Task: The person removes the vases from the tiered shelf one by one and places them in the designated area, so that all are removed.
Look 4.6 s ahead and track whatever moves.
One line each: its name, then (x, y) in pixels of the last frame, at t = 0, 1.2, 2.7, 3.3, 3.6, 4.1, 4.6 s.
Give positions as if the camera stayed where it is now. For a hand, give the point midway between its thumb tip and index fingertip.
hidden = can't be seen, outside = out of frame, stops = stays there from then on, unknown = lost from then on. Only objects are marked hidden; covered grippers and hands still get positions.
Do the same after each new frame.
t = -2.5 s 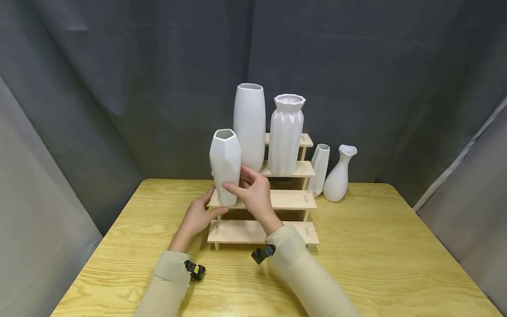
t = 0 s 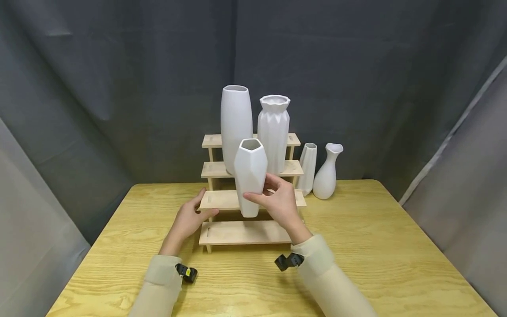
white faceted geometric vase: (250, 177) (277, 181) (315, 192) (329, 190) (331, 187) (327, 184) (322, 181)
right hand: (257, 184) (283, 187) (319, 197) (332, 195) (333, 193) (329, 189) (325, 185)

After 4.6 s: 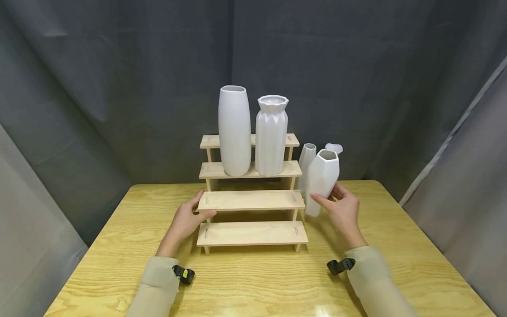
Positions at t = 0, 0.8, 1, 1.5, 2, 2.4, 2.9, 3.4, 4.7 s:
right hand: (324, 186) (318, 186) (317, 185) (315, 186) (313, 184) (314, 184) (314, 185) (317, 187) (333, 174)

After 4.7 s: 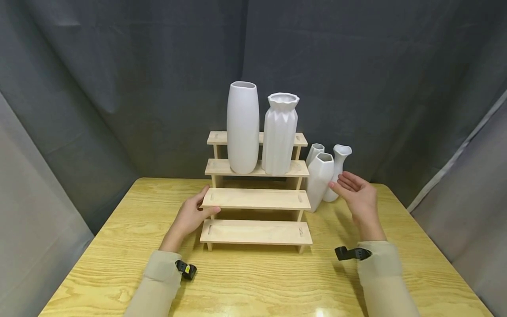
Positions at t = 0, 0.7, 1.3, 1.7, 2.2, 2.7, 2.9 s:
right hand: (341, 176) (328, 177) (311, 178) (302, 170) (296, 163) (293, 155) (290, 151)

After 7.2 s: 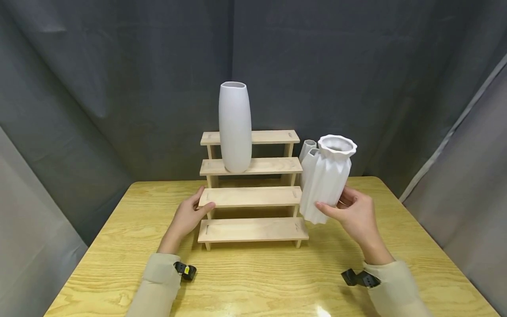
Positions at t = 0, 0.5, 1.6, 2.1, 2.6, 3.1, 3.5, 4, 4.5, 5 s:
white ribbed vase with flared rim: (327, 180) (337, 179) (343, 178) (340, 178) (340, 179) (339, 180) stops
right hand: (328, 194) (338, 191) (343, 188) (341, 189) (341, 189) (341, 189) (340, 191) (339, 191) (340, 191) (345, 191)

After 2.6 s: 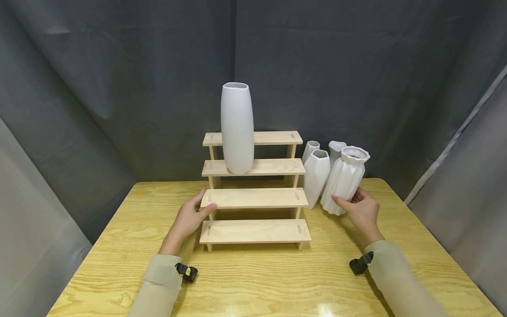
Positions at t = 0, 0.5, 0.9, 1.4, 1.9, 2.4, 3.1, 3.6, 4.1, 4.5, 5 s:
right hand: (344, 190) (344, 190) (343, 193) (343, 193) (343, 193) (348, 193) (351, 196) (350, 199) (338, 203) (329, 206) (315, 207)

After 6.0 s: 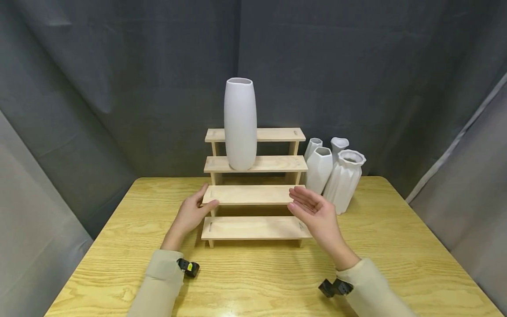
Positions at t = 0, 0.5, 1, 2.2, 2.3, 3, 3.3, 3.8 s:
right hand: (298, 196) (291, 186) (286, 174) (269, 149) (267, 147) (257, 139) (254, 137) (248, 135)

